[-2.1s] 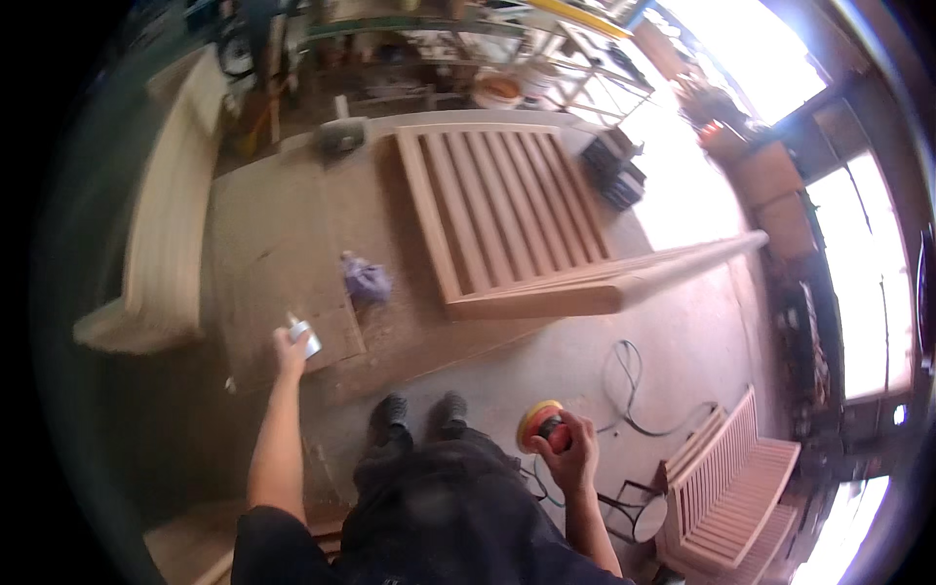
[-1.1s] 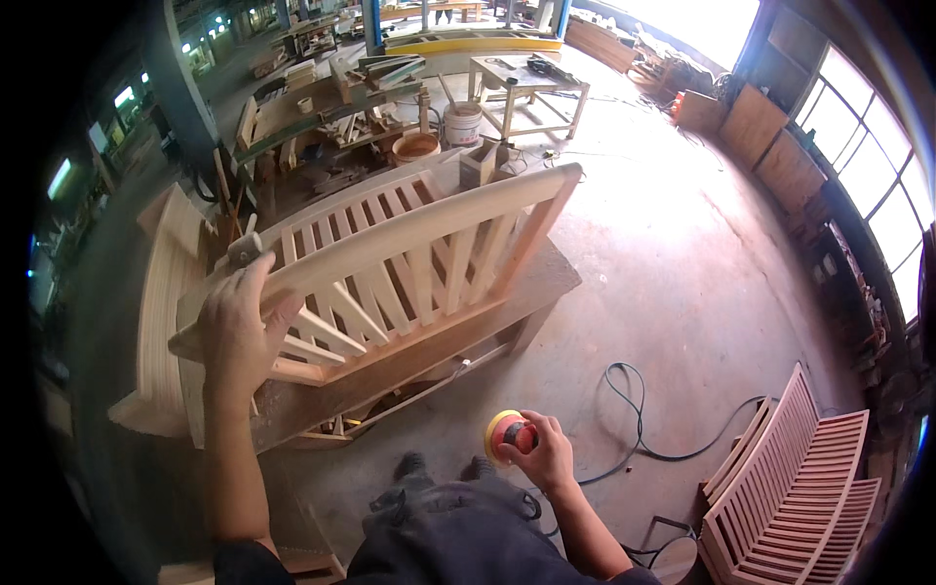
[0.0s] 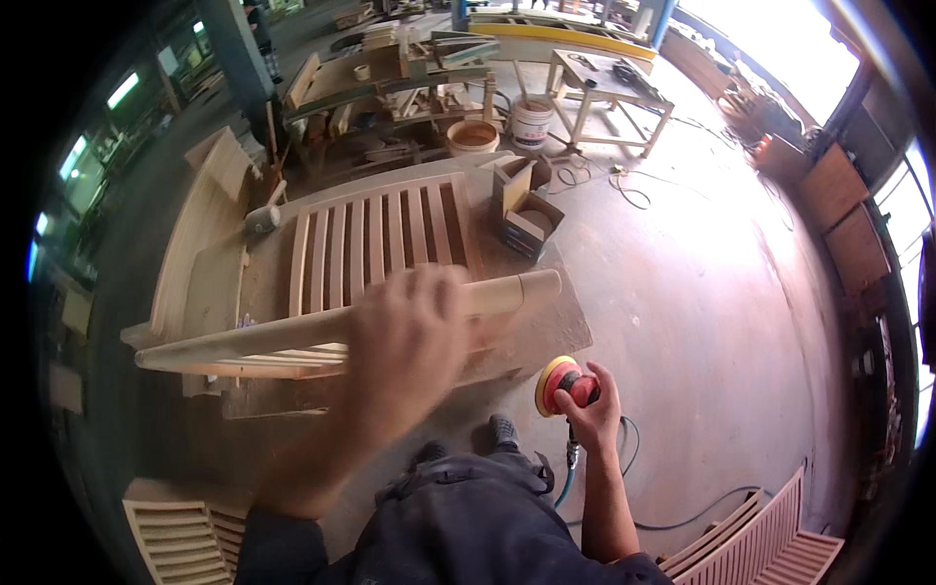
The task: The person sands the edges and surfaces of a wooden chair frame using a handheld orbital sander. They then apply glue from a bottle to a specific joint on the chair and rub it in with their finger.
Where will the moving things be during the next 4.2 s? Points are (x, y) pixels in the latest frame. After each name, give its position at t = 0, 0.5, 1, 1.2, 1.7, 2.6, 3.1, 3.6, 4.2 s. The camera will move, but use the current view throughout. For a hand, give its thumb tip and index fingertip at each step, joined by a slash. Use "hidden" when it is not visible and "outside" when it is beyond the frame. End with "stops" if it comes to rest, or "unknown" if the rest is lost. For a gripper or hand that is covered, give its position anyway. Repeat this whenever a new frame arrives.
slatted wooden chair frame: (373, 292) (392, 281) (421, 311) (431, 313) (404, 311) (394, 269) (420, 237) (414, 251) (418, 233)
red and yellow orbital sander: (565, 388) (558, 367) (556, 329) (556, 327) (565, 324) (565, 324) (555, 329) (554, 297) (565, 181)
left hand: (480, 329)/(453, 281) (460, 329)/(447, 295) (426, 333)/(411, 314) (424, 335)/(399, 315) (399, 345)/(347, 328) (182, 407)/(184, 394) (134, 386)/(111, 303) (350, 274)/(320, 230) (362, 216)/(356, 215)
right hand: (559, 397)/(589, 368) (553, 382)/(574, 351) (549, 341)/(556, 317) (547, 340)/(553, 315) (475, 348)/(478, 331) (358, 247)/(332, 216) (541, 345)/(563, 319) (548, 318)/(569, 291) (548, 206)/(602, 191)

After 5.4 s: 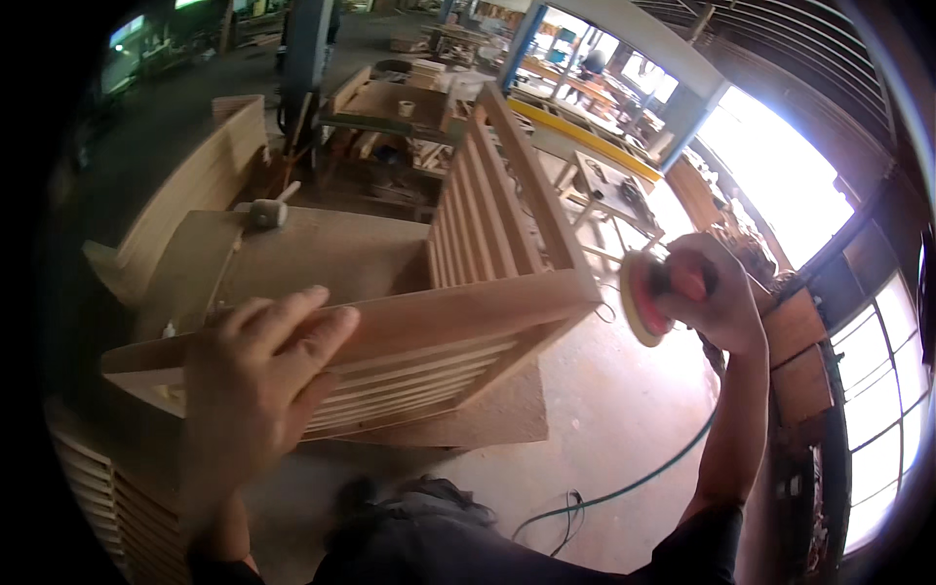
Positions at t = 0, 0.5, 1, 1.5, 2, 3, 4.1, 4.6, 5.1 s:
slatted wooden chair frame: (439, 322) (470, 321) (400, 353) (388, 370) (388, 354) (394, 379) (445, 318) (443, 315) (432, 324)
red and yellow orbital sander: (663, 290) (615, 279) (574, 298) (559, 291) (574, 290) (538, 303) (630, 259) (616, 267) (609, 267)
left hand: (325, 377)/(344, 310) (339, 285)/(313, 314) (298, 284)/(276, 304) (291, 291)/(274, 308) (294, 294)/(273, 313) (309, 288)/(283, 309) (314, 283)/(294, 303) (314, 289)/(284, 309) (296, 295)/(272, 315)
right hand: (662, 305)/(672, 251) (605, 304)/(579, 253) (544, 315)/(505, 258) (536, 315)/(506, 256) (548, 312)/(517, 256) (524, 333)/(489, 274) (609, 277)/(583, 231) (596, 282)/(568, 229) (589, 285)/(558, 228)

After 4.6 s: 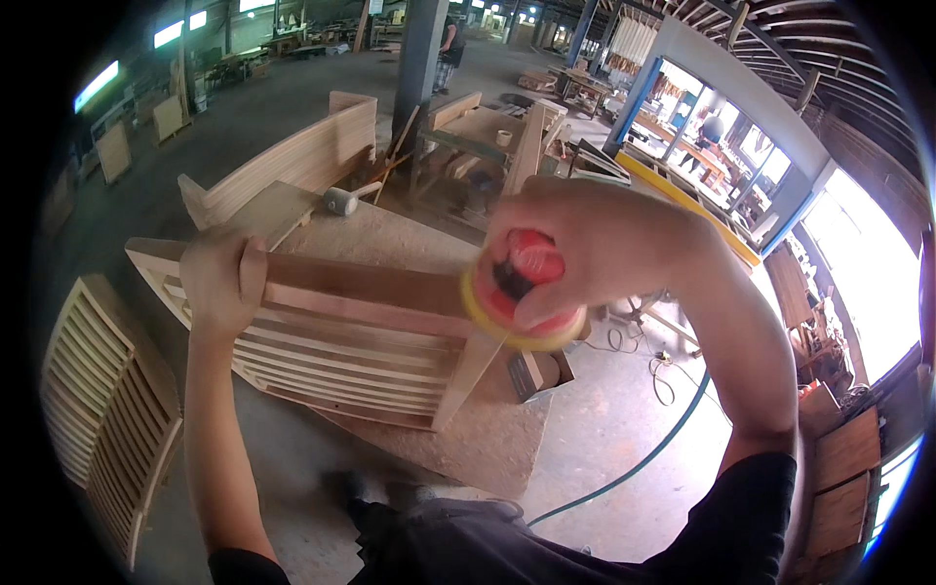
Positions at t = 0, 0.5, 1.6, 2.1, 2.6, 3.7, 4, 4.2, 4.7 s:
slatted wooden chair frame: (395, 314) (389, 321) (376, 317) (407, 321) (409, 331) (410, 321) (385, 329) (368, 325) (372, 300)
red and yellow orbital sander: (524, 285) (513, 285) (515, 276) (605, 321) (500, 440) stops
left hand: (258, 240)/(249, 254) (250, 242)/(243, 257) (263, 242)/(256, 257) (255, 247)/(249, 261) (248, 242)/(242, 258) (196, 255)/(203, 243) (156, 291)/(153, 285) (198, 331)/(214, 336) (201, 304)/(221, 309)
right hand: (533, 314)/(512, 242) (518, 313)/(500, 239) (516, 317)/(507, 248) (600, 360)/(602, 303) (491, 453)/(515, 429) (500, 425)/(519, 412) (506, 409)/(520, 375) (489, 401)/(522, 366) (503, 394)/(521, 379)

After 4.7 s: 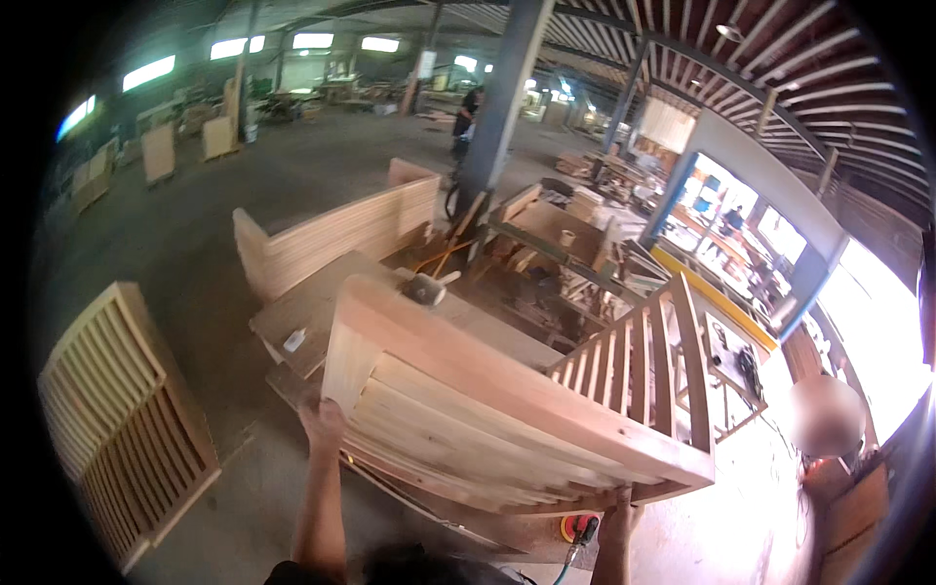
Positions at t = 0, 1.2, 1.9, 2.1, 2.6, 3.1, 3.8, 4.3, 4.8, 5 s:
slatted wooden chair frame: (526, 417) (494, 466) (456, 461) (461, 462) (443, 367) (536, 406) (589, 445) (585, 448) (617, 443) (614, 436)
left hand: (326, 396)/(334, 397) (453, 483)/(395, 436) (309, 417)/(311, 397) (298, 400)/(311, 398) (343, 266)/(346, 255) (488, 396)/(450, 328) (587, 463)/(551, 400) (582, 456)/(545, 392) (621, 474)/(575, 412) (614, 479)/(569, 415)
right hand: (621, 490)/(626, 477) (480, 539)/(475, 531) (550, 541)/(556, 529) (541, 534)/(546, 524) (455, 503)/(453, 499) outside outside outside outside unknown

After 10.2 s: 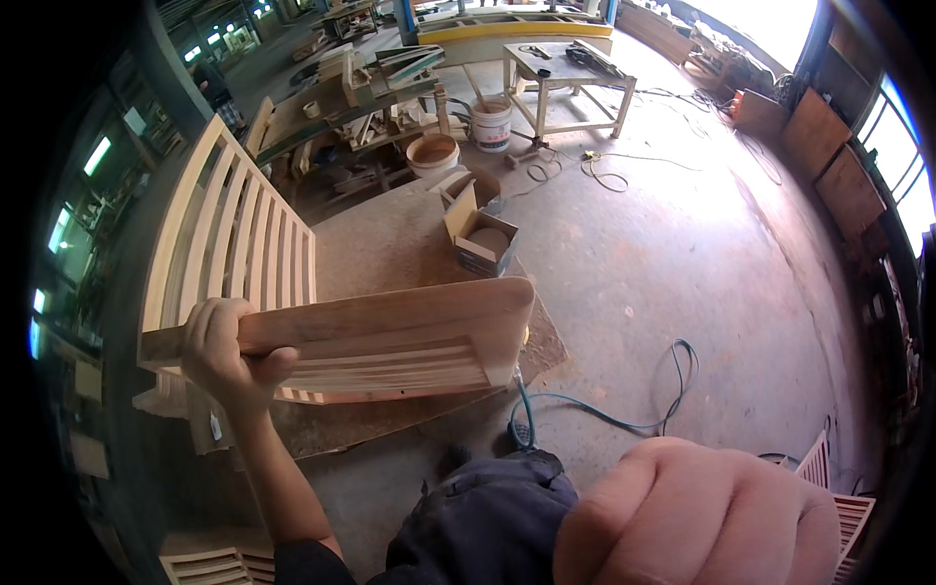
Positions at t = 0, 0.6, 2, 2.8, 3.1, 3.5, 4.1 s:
slatted wooden chair frame: (290, 310) (300, 309) (295, 307) (275, 315) (270, 337) (268, 346) (240, 338)
red and yellow orbital sander: hidden (530, 335) hidden hidden hidden hidden (697, 237)
left hand: (304, 357)/(244, 325) (301, 355)/(243, 323) (295, 359)/(243, 324) (318, 359)/(249, 329) (304, 347)/(238, 300) (242, 315)/(243, 321) (197, 305)/(200, 325)

